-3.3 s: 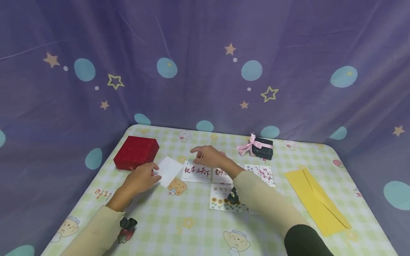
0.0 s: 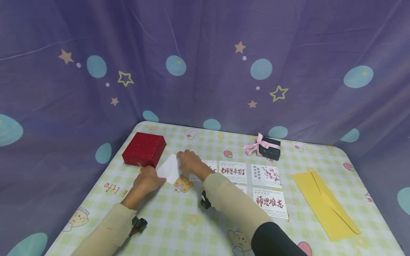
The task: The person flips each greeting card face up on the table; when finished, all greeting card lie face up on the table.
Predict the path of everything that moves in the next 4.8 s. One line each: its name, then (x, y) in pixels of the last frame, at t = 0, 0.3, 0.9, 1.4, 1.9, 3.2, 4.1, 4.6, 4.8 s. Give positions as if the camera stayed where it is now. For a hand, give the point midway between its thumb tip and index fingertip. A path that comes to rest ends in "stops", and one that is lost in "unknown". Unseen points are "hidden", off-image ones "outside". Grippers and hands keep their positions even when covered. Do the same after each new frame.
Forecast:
white greeting card with pink carnations: (168, 169) (169, 170) (169, 170) (173, 155) (182, 159) (194, 193) stops
left hand: (153, 178) (155, 179) (154, 174) (158, 161) (164, 164) (179, 189) (180, 192) (179, 191) (181, 186)
right hand: (174, 161) (174, 161) (173, 163) (174, 151) (188, 156) (200, 187) (198, 189) (199, 184) (201, 183)

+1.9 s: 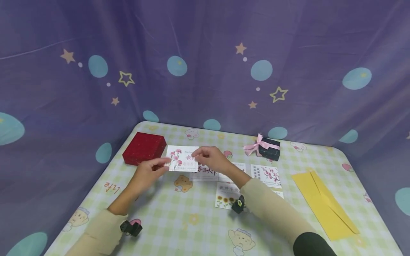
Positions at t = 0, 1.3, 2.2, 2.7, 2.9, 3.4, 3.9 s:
white greeting card with pink carnations: (183, 159) (195, 193) stops
left hand: (164, 164) (179, 189) (180, 192) (180, 191) (182, 186) (186, 183) (188, 179)
right hand: (188, 156) (200, 187) (198, 189) (200, 184) (202, 183) (206, 188) (203, 186)

